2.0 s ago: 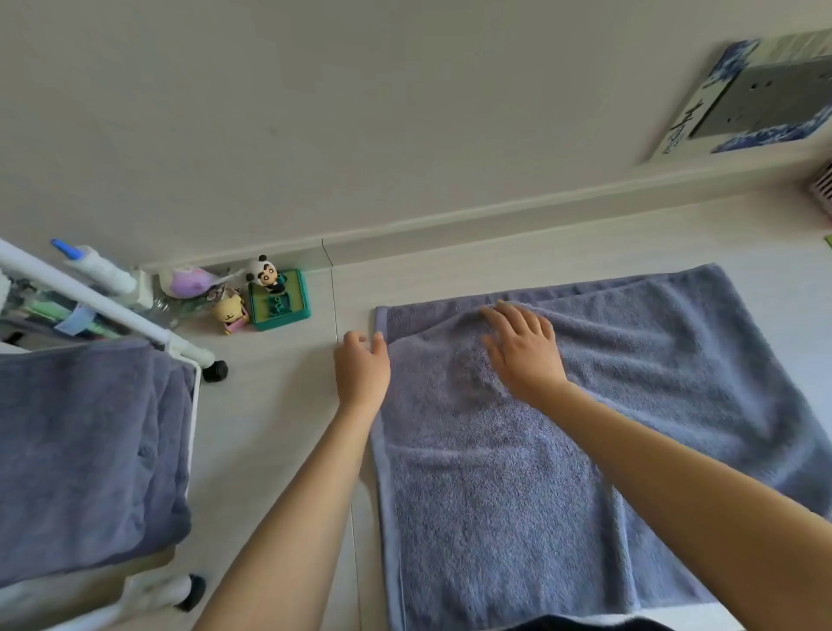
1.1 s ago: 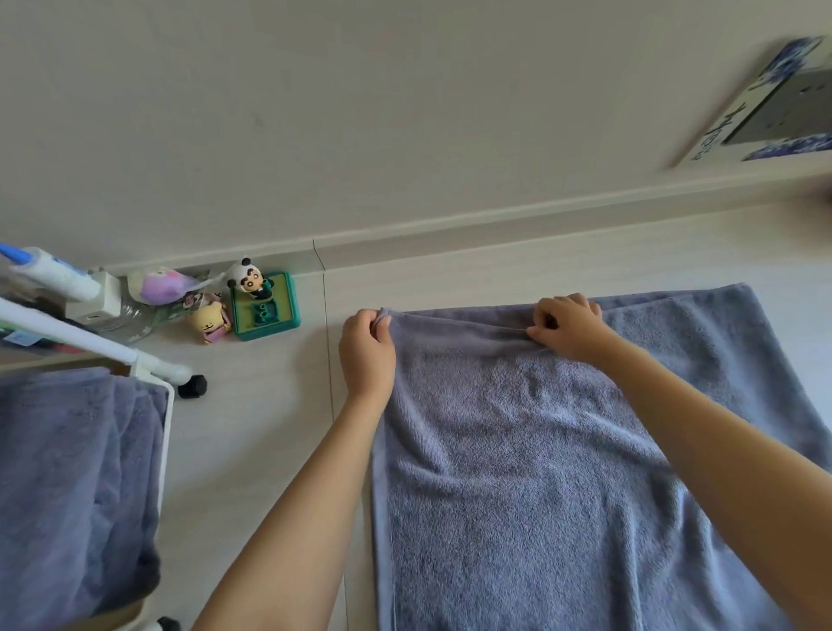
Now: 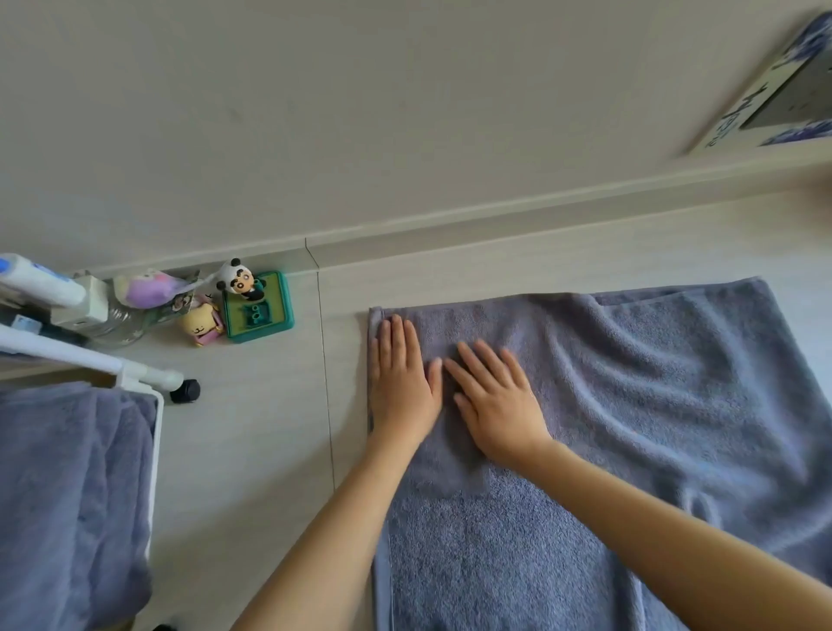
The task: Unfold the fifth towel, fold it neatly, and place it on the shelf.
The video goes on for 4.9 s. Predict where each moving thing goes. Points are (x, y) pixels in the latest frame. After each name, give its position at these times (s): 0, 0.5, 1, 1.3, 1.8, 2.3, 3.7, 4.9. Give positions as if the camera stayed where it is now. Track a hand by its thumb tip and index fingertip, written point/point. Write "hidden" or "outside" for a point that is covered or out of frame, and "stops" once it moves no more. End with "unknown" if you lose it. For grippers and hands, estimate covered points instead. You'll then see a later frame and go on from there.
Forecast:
gray-purple towel: (591, 455) (591, 476) (616, 465) (614, 453) (625, 445) (610, 431) (618, 441) (625, 470)
left hand: (429, 356)/(404, 326) (458, 367)/(428, 331) (534, 381)/(505, 334) (574, 383)/(546, 341) (600, 342)/(550, 307) (591, 334)/(546, 302) (622, 428)/(584, 385) (578, 553)/(555, 494)
right hand: (459, 392)/(453, 363) (542, 371)/(543, 336) (599, 391)/(593, 355) (680, 393)/(671, 355) (714, 361)/(697, 328) (706, 280)/(710, 288) (713, 442)/(699, 398) (655, 585)/(652, 529)

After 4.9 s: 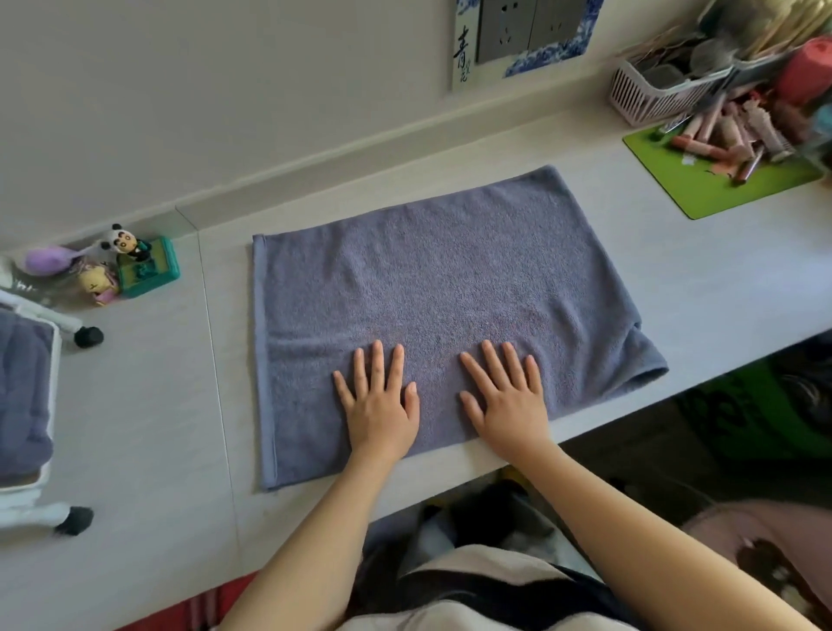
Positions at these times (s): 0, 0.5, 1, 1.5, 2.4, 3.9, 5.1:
gray-purple towel: (435, 319) (445, 321) (442, 315) (461, 305) (456, 321) (476, 334) (469, 292)
left hand: (409, 387)/(394, 354) (418, 379)/(396, 348) (478, 366)/(457, 332) (474, 327)/(450, 305) (407, 399)/(382, 371) (385, 439)/(356, 440) (361, 286)/(350, 289)
right hand: (464, 394)/(468, 362) (527, 362)/(533, 328) (603, 333)/(606, 299) (545, 323)/(534, 291) (512, 353)/(508, 333) (493, 424)/(504, 438) (481, 277)/(494, 276)

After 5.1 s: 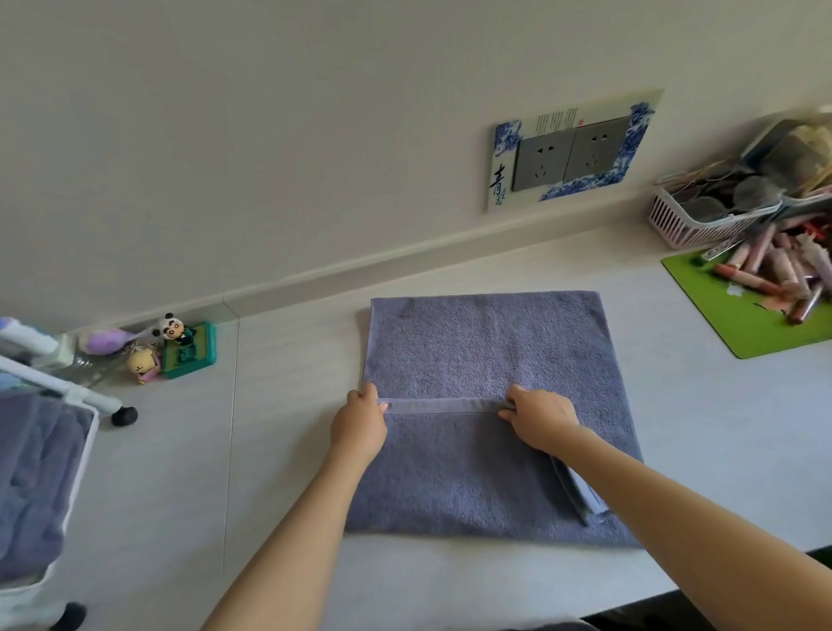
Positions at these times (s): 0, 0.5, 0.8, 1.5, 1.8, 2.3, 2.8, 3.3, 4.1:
gray-purple towel: (487, 416) (487, 416) (485, 416) (489, 411) (494, 415) (493, 422) (493, 422) (497, 476) (478, 434)
left hand: (379, 397)/(368, 397) (456, 469)/(441, 430) (452, 476)/(438, 432) (476, 486)/(463, 446) (430, 487)/(416, 444) (481, 544)/(482, 509) (468, 515)/(462, 491) (464, 493)/(437, 496) (440, 382)/(434, 361)
right hand: (501, 403)/(515, 403) (499, 406)/(517, 408) (528, 420)/(545, 416) (490, 480)/(487, 455) (543, 473)/(547, 439) (515, 549)/(515, 518) (520, 504)/(525, 496) (523, 477)/(532, 477) (490, 376)/(487, 358)

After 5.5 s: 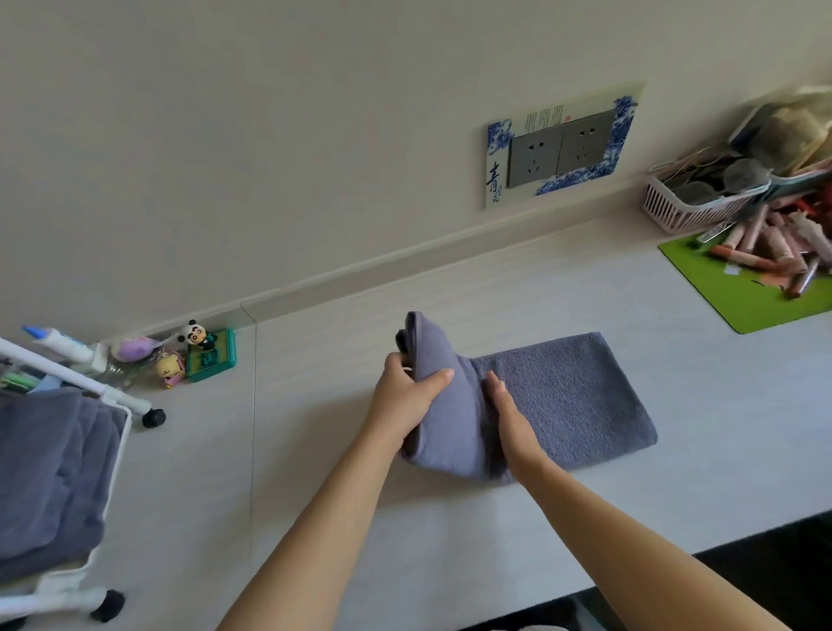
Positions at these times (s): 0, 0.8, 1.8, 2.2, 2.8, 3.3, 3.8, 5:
gray-purple towel: (520, 403) (563, 389) (569, 399) (553, 401) (371, 425) (87, 405) outside outside
left hand: (448, 366)/(420, 360) (636, 371)/(620, 326) (570, 399)/(548, 362) (527, 400)/(477, 384) (332, 425)/(333, 429) outside outside outside
right hand: (490, 382)/(481, 376) (675, 378)/(624, 392) (628, 380)/(630, 371) (590, 379)/(615, 393) (391, 385)/(405, 393) (110, 338)/(142, 340) outside outside

